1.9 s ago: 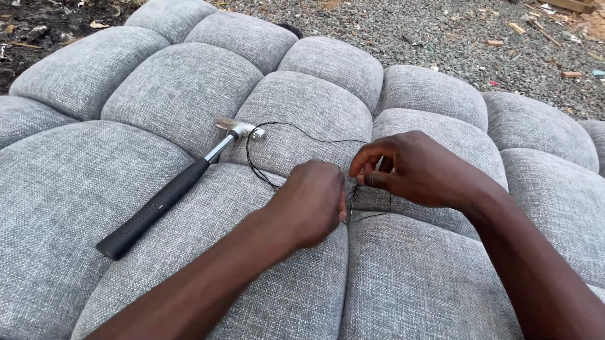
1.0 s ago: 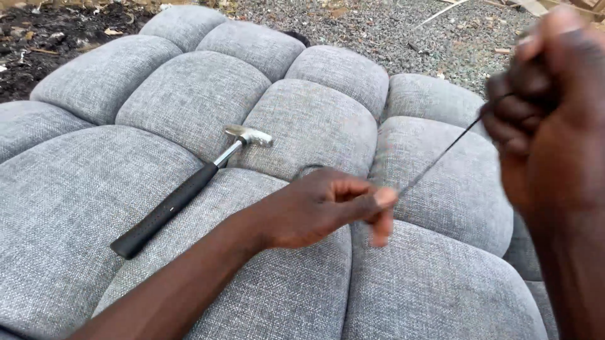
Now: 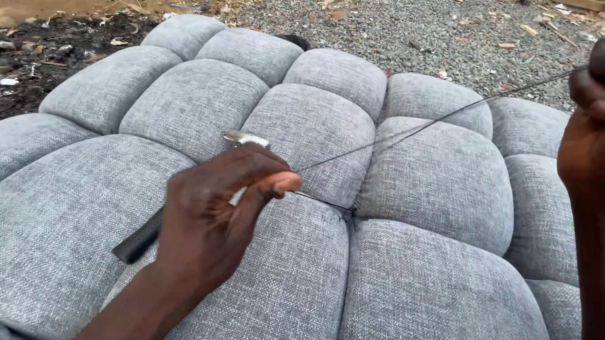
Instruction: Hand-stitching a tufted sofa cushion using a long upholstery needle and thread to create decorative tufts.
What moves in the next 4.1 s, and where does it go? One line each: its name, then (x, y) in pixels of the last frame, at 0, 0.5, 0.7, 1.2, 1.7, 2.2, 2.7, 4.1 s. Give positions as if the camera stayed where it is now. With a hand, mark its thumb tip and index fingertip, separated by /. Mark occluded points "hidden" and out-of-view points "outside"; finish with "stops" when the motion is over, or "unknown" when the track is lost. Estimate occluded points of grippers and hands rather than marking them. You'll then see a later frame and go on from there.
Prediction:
curved upholstery needle: hidden hidden hidden (383, 170) (369, 187) (359, 192) stops
black thread: (397, 139) (438, 179) (435, 203) (378, 233) (367, 232) (366, 231) (363, 228) (367, 222)
left hand: (293, 183)/(294, 187) (186, 127)/(181, 176) (268, 215)/(265, 206) (272, 218)/(268, 203) (285, 226)/(284, 215) stops

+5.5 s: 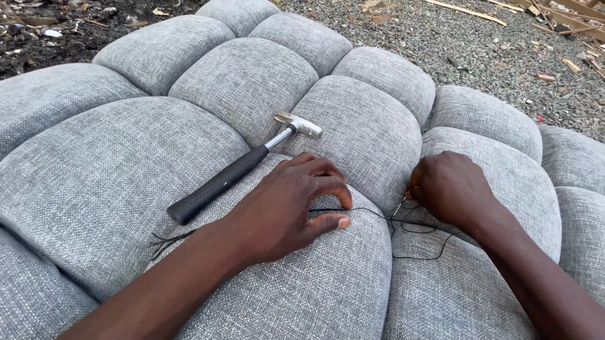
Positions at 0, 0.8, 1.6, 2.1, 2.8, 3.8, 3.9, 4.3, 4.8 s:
right hand: (413, 188)/(420, 198) (412, 193)/(418, 213) (414, 190)/(413, 195) (424, 197)/(424, 205) (409, 185)/(421, 187) (408, 184)/(415, 194) (405, 189)/(411, 194) (427, 188)/(422, 189) (416, 195)/(416, 197)

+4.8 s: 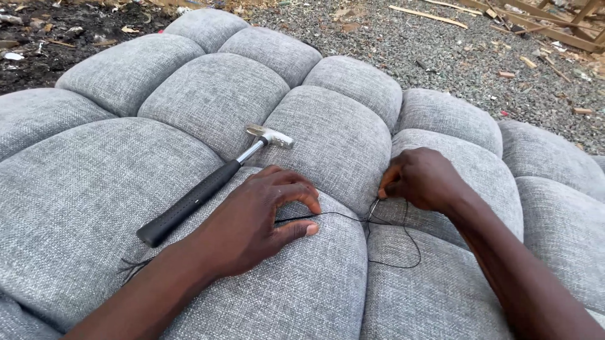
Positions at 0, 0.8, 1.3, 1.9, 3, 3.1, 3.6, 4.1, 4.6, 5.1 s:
curved upholstery needle: (373, 208) (376, 204) (372, 212) (373, 212) (384, 215) (384, 216) (383, 217) (382, 218) (381, 218) (382, 210)
black thread: (380, 224) (384, 222) (380, 225) (382, 223) (393, 197) (393, 197) (393, 197) (391, 196) stops
left hand: (314, 231)/(309, 221) (316, 228)/(313, 219) (315, 231)/(311, 221) (317, 229)/(315, 219) (369, 252)/(368, 242) (371, 245)/(368, 239) (373, 231)/(368, 235) (376, 237)/(371, 237) (377, 247)/(370, 245) (380, 233)/(373, 238)
right hand: (385, 194)/(385, 196) (405, 180)/(391, 185) (382, 197)/(383, 200) (395, 187)/(387, 201) (389, 162)/(399, 169) (389, 160)/(400, 168) (391, 158)/(399, 166) (391, 156)/(397, 163) stops

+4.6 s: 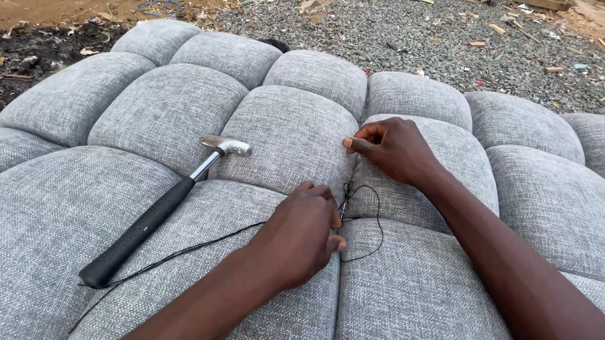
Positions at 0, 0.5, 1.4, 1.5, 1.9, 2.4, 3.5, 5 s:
curved upholstery needle: (341, 213) (342, 205) (282, 157) (287, 148) (331, 110) (330, 117) (330, 226) hidden
black thread: (353, 193) (351, 190) (329, 218) (330, 214) (339, 206) (339, 203) (309, 205) (373, 174)
left hand: (339, 244)/(333, 242) (343, 228)/(337, 234) (261, 144)/(274, 153) (258, 138)/(277, 150) (332, 263)/(341, 249) (329, 288)/(301, 275) (293, 220)/(317, 200) (250, 250)/(249, 301)
right hand: (348, 145)/(357, 153) (350, 144)/(352, 152) (313, 184)/(303, 197) (318, 169)/(315, 193) (336, 118)/(333, 135) (338, 127)/(331, 144) (335, 211)/(331, 223) (589, 21)/(548, 57)

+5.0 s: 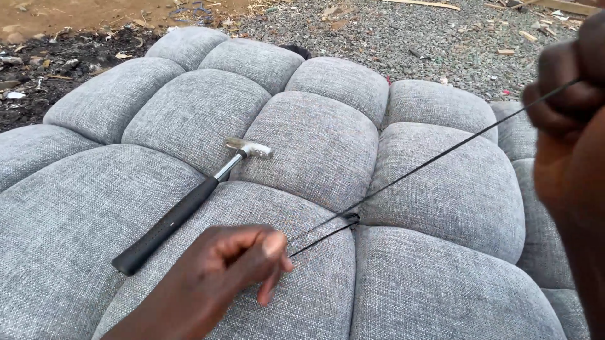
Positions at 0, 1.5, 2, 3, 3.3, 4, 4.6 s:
curved upholstery needle: hidden hidden (470, 64) (497, 92) (501, 105) (518, 92) (500, 108)
black thread: (406, 176) (437, 202) (395, 204) (436, 139) (446, 133) (448, 139) (445, 157)
left hand: (280, 245)/(276, 294) (213, 235)/(210, 212) (232, 262)/(231, 237) (392, 143)/(389, 125) (389, 132)/(386, 124) (410, 144)/(398, 95) (374, 176)/(383, 126)
right hand: outside/(593, 63) (590, 76)/(597, 92) (452, 77)/(448, 95) (497, 96)/(488, 100) (497, 106)/(487, 110) (512, 94)/(502, 100) (494, 114)/(483, 122)

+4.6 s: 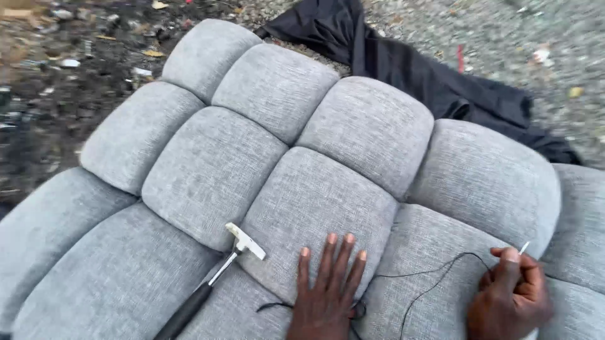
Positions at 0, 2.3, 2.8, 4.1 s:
curved upholstery needle: (523, 249) outside outside outside
black thread: (430, 283) outside outside outside
left hand: (345, 293)/(362, 252) outside (362, 324)/(393, 293) outside
right hand: (512, 253)/(493, 257) outside outside outside

